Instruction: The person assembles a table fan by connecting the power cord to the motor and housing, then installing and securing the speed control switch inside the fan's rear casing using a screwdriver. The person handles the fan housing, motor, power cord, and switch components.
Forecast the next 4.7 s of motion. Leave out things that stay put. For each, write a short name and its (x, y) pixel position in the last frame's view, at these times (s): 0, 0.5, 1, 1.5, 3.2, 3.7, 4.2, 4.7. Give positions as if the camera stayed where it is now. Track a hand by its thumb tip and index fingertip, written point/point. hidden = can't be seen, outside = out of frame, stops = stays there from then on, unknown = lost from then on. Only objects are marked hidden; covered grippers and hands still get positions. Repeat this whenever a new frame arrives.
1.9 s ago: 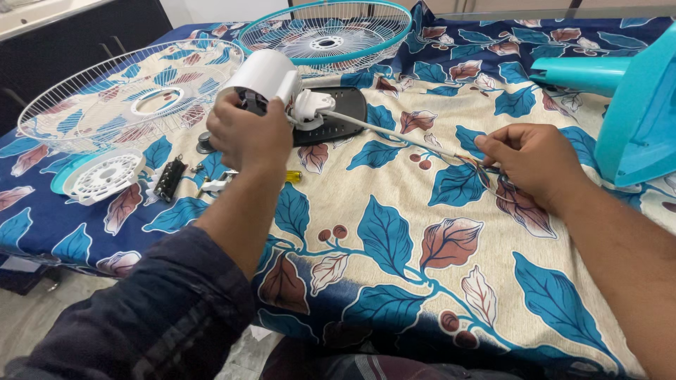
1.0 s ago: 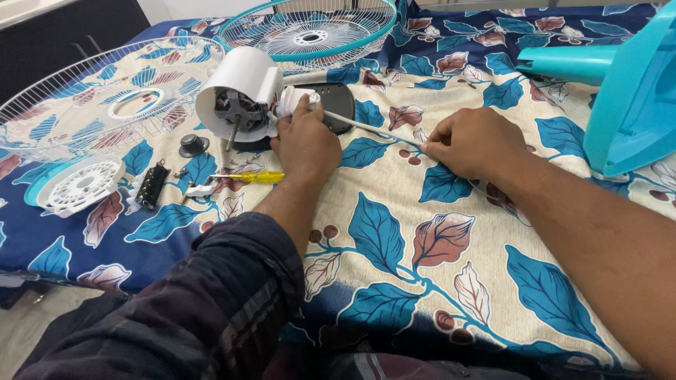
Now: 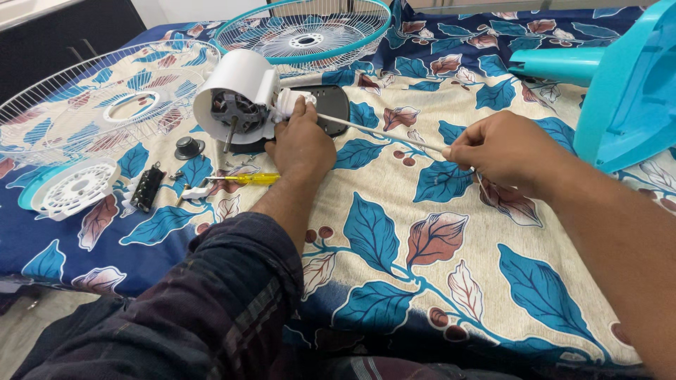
white power cord: (389, 136) (395, 141) (419, 159) (347, 158) (312, 168) (311, 170) (310, 169) (325, 136)
teal fan base housing: (618, 89) (618, 89) (618, 89) (618, 89) (601, 65) (594, 70) (626, 41) (641, 36)
left hand: (319, 141)/(310, 104) (316, 141)/(306, 105) (441, 159)/(445, 123) (456, 177)/(450, 167) (400, 121)/(391, 125) (387, 126)/(387, 122) (382, 126)/(384, 118) (428, 94)/(422, 84)
right hand: (447, 158)/(455, 162) (469, 164)/(473, 177) (479, 172)/(479, 166) (468, 170)/(461, 168) (622, 122)/outside (492, 116)/(511, 112) (611, 14)/(550, 48) (615, 4)/(551, 41)

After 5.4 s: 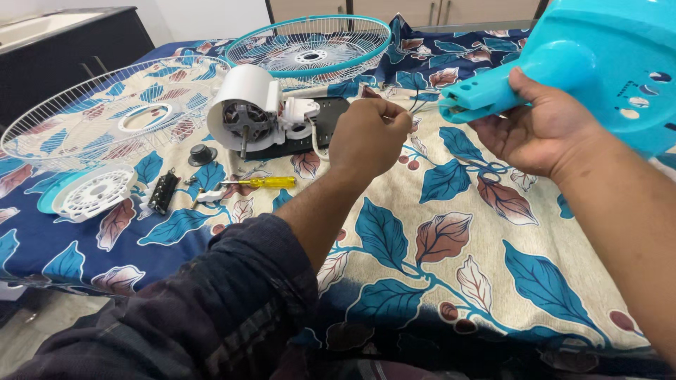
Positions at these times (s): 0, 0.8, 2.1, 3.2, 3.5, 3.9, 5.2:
white power cord: (321, 155) (350, 158) (352, 158) (353, 165) (355, 162) (355, 171) (344, 179)
teal fan base housing: (586, 65) (566, 80) (569, 88) (569, 86) (575, 86) (567, 85) (551, 96)
yellow screwdriver: (264, 183) (264, 183) (264, 183) (264, 183) (264, 183) (264, 183) (317, 172)
left hand: (407, 116)/(409, 121) (451, 143)/(447, 145) (436, 133)/(440, 124) (441, 137)/(441, 138) (448, 132)/(425, 115) (447, 160)/(419, 106) (315, 180)/(322, 167)
right hand: (517, 67)/(483, 86) (521, 96)/(478, 109) (523, 95)/(482, 110) (507, 108)/(486, 110) (499, 111)/(478, 115) (475, 128)/(462, 134) (353, 183)/(352, 192)

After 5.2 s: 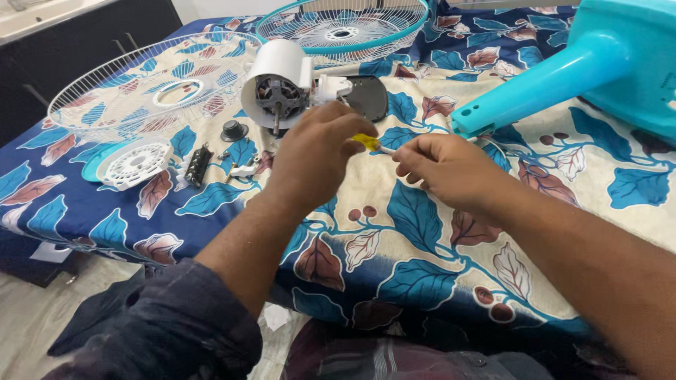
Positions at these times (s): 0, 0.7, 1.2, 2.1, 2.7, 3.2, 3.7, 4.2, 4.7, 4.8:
white power cord: (388, 151) (389, 143) (394, 143) (399, 131) (381, 119) (387, 113) (385, 101) (359, 115) (360, 123) (362, 127)
teal fan base housing: (610, 61) (610, 61) (660, 46) (663, 43) (658, 46) (649, 44) (588, 1) outside (452, 10) (461, 13)
yellow screwdriver: (364, 140) (585, 152) (565, 129) (549, 126) (548, 127) (556, 121) (557, 72) (509, 84) (500, 71) (485, 82)
left hand: (361, 149)/(370, 136) (493, 141)/(455, 106) (481, 136)/(470, 91) (496, 135)/(454, 55) (459, 131)/(455, 133) (474, 117)/(465, 119) (481, 89)/(467, 96) (447, 78)/(431, 74) (432, 82)/(425, 111) (436, 90)/(427, 112)
right hand: (399, 155)/(394, 166) (571, 132)/(571, 130) (559, 86)/(561, 99) (547, 75)/(539, 95) (546, 79)/(533, 95) (550, 72)/(544, 93) (538, 23)/(530, 53) (466, 25)/(472, 55) (500, 81)/(493, 76) (491, 94)/(487, 83)

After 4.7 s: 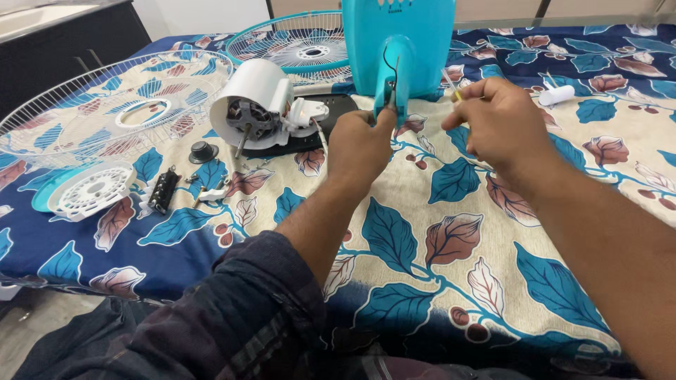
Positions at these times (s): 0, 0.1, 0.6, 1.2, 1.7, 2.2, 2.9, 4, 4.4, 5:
white power cord: (325, 148) (327, 152) (327, 157) (338, 161) (340, 159) (340, 160) (337, 157) stops
teal fan base housing: (398, 49) (406, 51) (409, 54) (415, 59) (414, 57) (417, 58) (418, 57) (415, 57) (417, 60) (413, 67)
yellow screwdriver: (457, 97) (443, 108) (453, 111) (443, 182) (436, 155) (434, 149) (474, 127) (487, 116) (451, 136) (452, 135)
left hand: (393, 108)/(390, 135) (397, 115)/(391, 135) (404, 134)/(390, 152) (421, 148)/(401, 162) (425, 158)/(405, 167) (416, 173)/(407, 168) (422, 151)/(404, 165) (420, 136)/(402, 153) (413, 138)/(395, 155) (419, 151)/(389, 108)
right hand: (458, 106)/(451, 100) (450, 119)/(446, 107) (467, 112)/(459, 97) (439, 172)/(429, 173) (436, 144)/(427, 151) (436, 136)/(426, 139) (468, 137)/(474, 114) (470, 125)/(466, 152) (438, 102)/(418, 114) (437, 112)/(423, 118)

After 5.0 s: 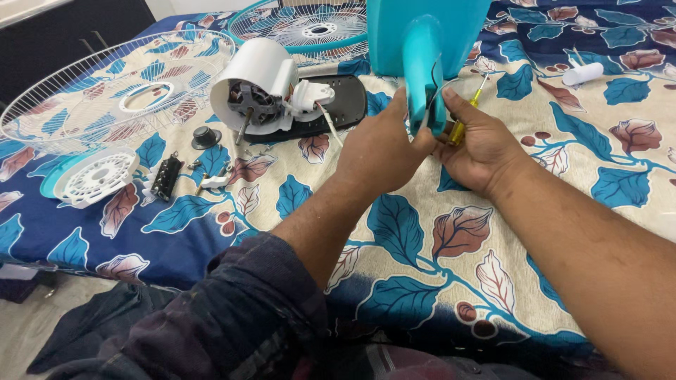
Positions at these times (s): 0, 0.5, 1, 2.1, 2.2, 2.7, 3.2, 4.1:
white power cord: (338, 140) (334, 127) (349, 149) (348, 161) (346, 159) (346, 158) (339, 146) (388, 175)
teal fan base housing: (425, 38) (428, 39) (428, 40) (429, 41) (427, 42) (426, 41) (427, 41) (440, 37)
yellow screwdriver: (466, 114) (467, 114) (469, 113) (465, 107) (465, 107) (467, 107) (469, 108) (499, 119)
left hand: (429, 132)/(397, 85) (433, 103)/(409, 75) (439, 91)/(427, 105) (434, 111)/(416, 119) (429, 110)/(415, 121) (436, 103)/(420, 100) (426, 106)/(415, 76) (433, 122)/(408, 107)
right hand: (450, 89)/(434, 96) (455, 89)/(436, 94) (455, 87)/(434, 93) (442, 106)/(429, 107) (442, 107)/(429, 108) (443, 103)/(433, 103) (446, 102)/(434, 102) (493, 129)/(511, 129)

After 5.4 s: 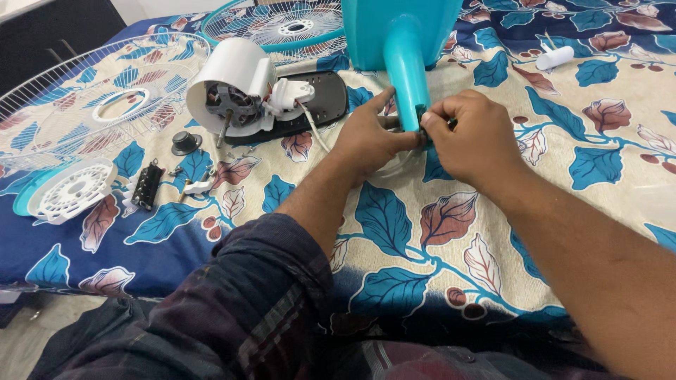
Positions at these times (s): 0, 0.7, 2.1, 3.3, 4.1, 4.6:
left hand: (421, 145)/(392, 89) (419, 143)/(390, 91) (414, 105)/(407, 111) (415, 104)/(406, 118) (414, 103)/(403, 114) (414, 104)/(399, 112)
right hand: (425, 116)/(431, 117) (420, 109)/(435, 111) (417, 128)/(425, 119) (421, 118)/(427, 114) (421, 130)/(426, 121) (422, 134)/(423, 111)

